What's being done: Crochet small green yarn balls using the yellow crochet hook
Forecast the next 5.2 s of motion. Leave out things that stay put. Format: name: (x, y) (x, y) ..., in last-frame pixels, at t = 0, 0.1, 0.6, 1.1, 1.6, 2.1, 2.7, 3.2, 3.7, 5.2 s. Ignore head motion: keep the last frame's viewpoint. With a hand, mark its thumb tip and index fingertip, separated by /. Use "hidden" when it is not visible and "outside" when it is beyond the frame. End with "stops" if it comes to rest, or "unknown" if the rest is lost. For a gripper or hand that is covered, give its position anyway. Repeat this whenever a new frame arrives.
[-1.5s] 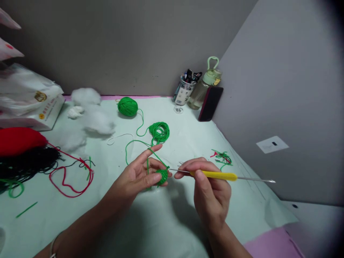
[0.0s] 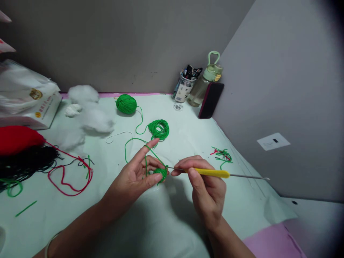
yellow crochet hook: (211, 172) (211, 172) (209, 172) (205, 176) (210, 175) (212, 173) (208, 183) (208, 196) (212, 183) (192, 181)
left hand: (165, 171)/(155, 139) (165, 171)/(155, 139) (165, 172)/(154, 138) (167, 174)/(156, 139) (167, 175)/(145, 134) (165, 174)/(148, 134) (166, 174)/(147, 136) (163, 169)/(147, 135) (163, 169)/(149, 136) (170, 177)/(147, 140)
right hand: (191, 168)/(181, 168) (191, 168)/(181, 168) (189, 169)/(179, 169) (184, 174)/(174, 177) (189, 172)/(179, 171) (192, 170)/(182, 170) (183, 178)/(174, 176) (183, 179)/(174, 174) (188, 175)/(179, 172) (171, 171)/(163, 169)

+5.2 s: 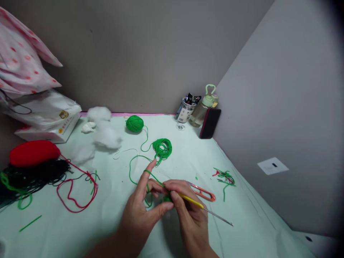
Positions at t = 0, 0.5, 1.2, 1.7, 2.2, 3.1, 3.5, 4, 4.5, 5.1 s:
yellow crochet hook: (193, 202) (209, 174) (209, 180) (215, 190) (213, 204) (218, 208) (213, 199) (211, 193) (204, 184) (215, 190)
small green crocheted ball: (168, 198) (201, 188) (197, 196) (191, 196) (186, 194) (183, 203) (177, 202) (173, 198) stops
left hand: (172, 197)/(152, 159) (130, 153)/(129, 166) (115, 138)/(147, 204) (185, 202)/(172, 158) (179, 199)/(170, 165) (183, 208)/(167, 156) (181, 209)/(159, 153) (174, 203)/(157, 151) (170, 197)/(157, 151) (174, 201)/(159, 152)
right hand: (174, 191)/(167, 188) (202, 171)/(196, 171) (201, 176)/(194, 176) (198, 182)/(191, 178) (192, 187)/(189, 183) (194, 190)/(191, 188) (195, 192)/(189, 184) (195, 187)/(188, 186) (198, 181)/(189, 184) (203, 186)/(194, 188)

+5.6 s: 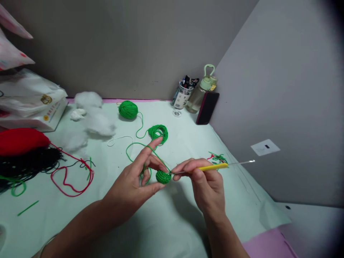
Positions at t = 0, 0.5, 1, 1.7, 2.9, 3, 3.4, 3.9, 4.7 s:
yellow crochet hook: (211, 168) (206, 183) (202, 211) (216, 199) (207, 170) (205, 168) (202, 174) (202, 176) (207, 183)
small green crocheted ball: (163, 176) (161, 173) (165, 172) (168, 181) (161, 182) (159, 185) (165, 179) (164, 176) (168, 178)
left hand: (164, 181)/(158, 138) (155, 175)/(165, 143) (166, 174)/(155, 143) (171, 182)/(161, 144) (162, 188)/(165, 146) (160, 193)/(166, 147) (166, 183)/(165, 145) (170, 173)/(169, 151) (171, 173)/(163, 147)
right hand: (194, 169)/(185, 170) (181, 178)/(172, 178) (177, 185)/(169, 179) (185, 184)/(176, 182) (193, 169)/(185, 171) (193, 168)/(186, 172) (185, 173)/(178, 171) (181, 172)/(176, 170) (184, 176)/(180, 172)

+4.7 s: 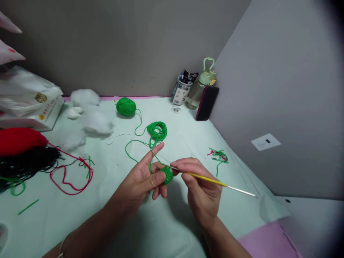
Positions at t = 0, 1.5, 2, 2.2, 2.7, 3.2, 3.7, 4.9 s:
yellow crochet hook: (206, 178) (204, 164) (204, 203) (189, 224) (206, 187) (198, 162) (207, 175) (205, 167)
small green crocheted ball: (167, 175) (159, 176) (160, 174) (161, 172) (164, 176) stops
left hand: (170, 169)/(162, 144) (170, 182)/(166, 148) (172, 176)/(162, 148) (167, 171)/(161, 151) (164, 172)/(165, 149) (168, 175)/(163, 144) (163, 167)/(169, 152) (169, 178)/(167, 154)
right hand: (182, 172)/(178, 168) (186, 170)/(177, 171) (178, 184)/(166, 181) (171, 184)/(160, 182) (181, 176)/(174, 173) (184, 165)/(176, 164) (185, 168)/(180, 165) (184, 170)/(176, 171)

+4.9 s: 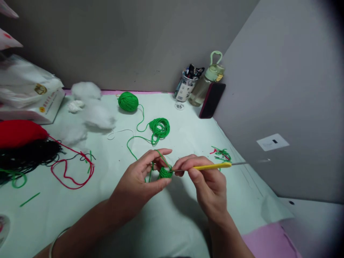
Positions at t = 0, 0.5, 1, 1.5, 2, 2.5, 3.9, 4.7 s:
yellow crochet hook: (212, 166) (197, 193) (183, 215) (211, 187) (201, 160) (206, 168) (204, 179) (208, 162)
small green crocheted ball: (166, 173) (163, 170) (168, 169) (167, 175) (167, 180) (168, 172) (167, 174) (165, 178)
left hand: (172, 176)/(171, 151) (166, 173)/(171, 151) (172, 170)/(168, 148) (175, 180)/(171, 147) (173, 187)/(173, 148) (171, 168)/(174, 149) (177, 183)/(174, 151) (178, 186)/(175, 155)
right hand: (189, 168)/(181, 169) (177, 176)/(167, 177) (172, 180)/(159, 179) (183, 177)/(177, 172) (190, 165)/(183, 166) (183, 167)/(179, 165) (179, 172)/(172, 169) (192, 166)/(183, 170)

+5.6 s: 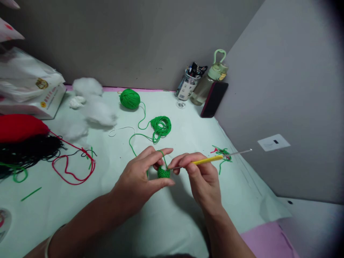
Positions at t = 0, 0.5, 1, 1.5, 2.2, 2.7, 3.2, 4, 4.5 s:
yellow crochet hook: (206, 161) (197, 170) (196, 214) (195, 217) (221, 183) (209, 171) (216, 180) (212, 171) (213, 163)
small green crocheted ball: (164, 173) (161, 173) (163, 168) (170, 167) (167, 169) (167, 165) (174, 171) (170, 174) (167, 172)
left hand: (175, 177)/(173, 149) (167, 175)/(170, 151) (165, 167)/(170, 145) (173, 168)/(172, 149) (172, 176)/(175, 148) (175, 174)/(171, 142) (175, 173)/(177, 147) (177, 181)/(174, 149) (173, 178)/(173, 152)
right hand: (187, 163)/(179, 167) (176, 172)/(169, 176) (176, 177)/(167, 177) (181, 176)/(170, 175) (192, 173)/(184, 170) (187, 166)/(178, 163) (192, 169)/(185, 164) (189, 167)/(180, 165) (192, 165)/(184, 167)

